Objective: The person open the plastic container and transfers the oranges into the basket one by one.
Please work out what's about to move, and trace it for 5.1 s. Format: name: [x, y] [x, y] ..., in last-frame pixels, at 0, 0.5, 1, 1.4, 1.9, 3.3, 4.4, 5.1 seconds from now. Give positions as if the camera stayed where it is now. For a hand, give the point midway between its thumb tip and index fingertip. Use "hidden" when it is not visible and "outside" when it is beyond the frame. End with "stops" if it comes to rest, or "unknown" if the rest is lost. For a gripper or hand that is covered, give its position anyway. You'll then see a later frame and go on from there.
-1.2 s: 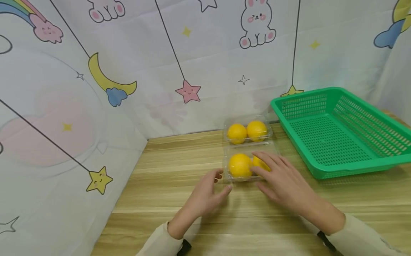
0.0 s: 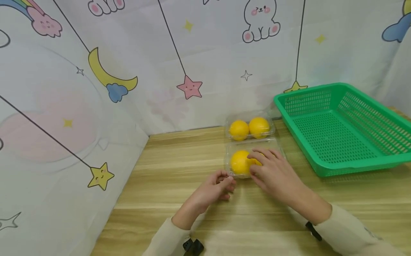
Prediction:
left hand: [229, 177] [230, 177] [229, 175] [230, 176] [230, 176] [243, 170] [264, 166] [263, 166]
right hand: [248, 175] [248, 173] [248, 174] [247, 175] [247, 174] [260, 167] [267, 164] [282, 167]

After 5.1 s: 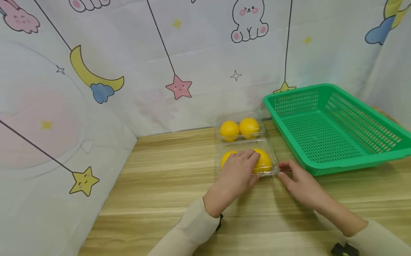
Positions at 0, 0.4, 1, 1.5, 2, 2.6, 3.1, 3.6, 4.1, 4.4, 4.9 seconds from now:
clear plastic clamshell container: [247, 159] [246, 159] [247, 158] [247, 158] [247, 159] [246, 151] stops
left hand: [254, 167] [254, 166] [255, 166] [255, 166] [253, 165] [225, 156] [220, 177] [227, 188] [227, 190] stops
right hand: [272, 167] [272, 171] [270, 172] [269, 170] [268, 171] [269, 173] [268, 173] [267, 176] [271, 170] [274, 168] [242, 177]

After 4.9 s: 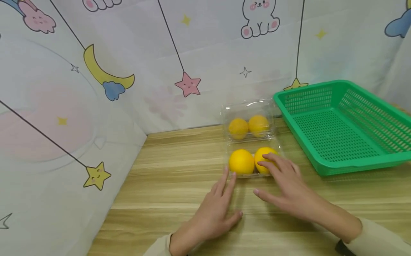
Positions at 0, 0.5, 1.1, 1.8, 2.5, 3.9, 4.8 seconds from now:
orange: [241, 162] [241, 162] [238, 162] [238, 161] [242, 160] [243, 157] [279, 133]
right hand: [251, 175] [238, 170] [231, 161] [230, 161] [231, 161] [231, 154] [267, 133]

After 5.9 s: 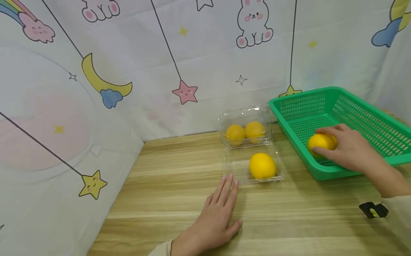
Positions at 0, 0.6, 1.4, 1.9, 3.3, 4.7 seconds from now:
orange: [322, 145] [319, 152] [322, 153] stops
right hand: [310, 140] [309, 148] [306, 151] [305, 152] [300, 132] [247, 163]

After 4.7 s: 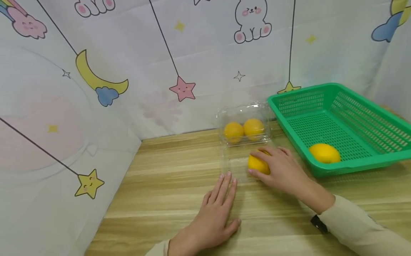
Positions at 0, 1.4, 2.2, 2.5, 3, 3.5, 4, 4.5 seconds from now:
orange: [260, 163] [257, 161] [255, 159] [260, 154] [280, 143] [306, 134] [325, 128] [339, 129]
right hand: [245, 161] [242, 162] [241, 156] [245, 152] [267, 142] [294, 131] [312, 125] [325, 123]

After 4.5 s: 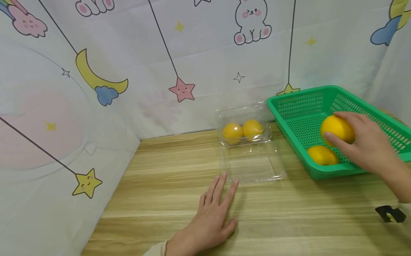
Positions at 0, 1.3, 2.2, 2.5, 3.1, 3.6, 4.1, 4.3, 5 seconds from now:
orange: [338, 131] [312, 131] [305, 134] [304, 136] stops
right hand: [323, 125] [300, 124] [294, 126] [296, 130] [295, 132] [294, 132] [295, 125] [297, 118] [279, 125]

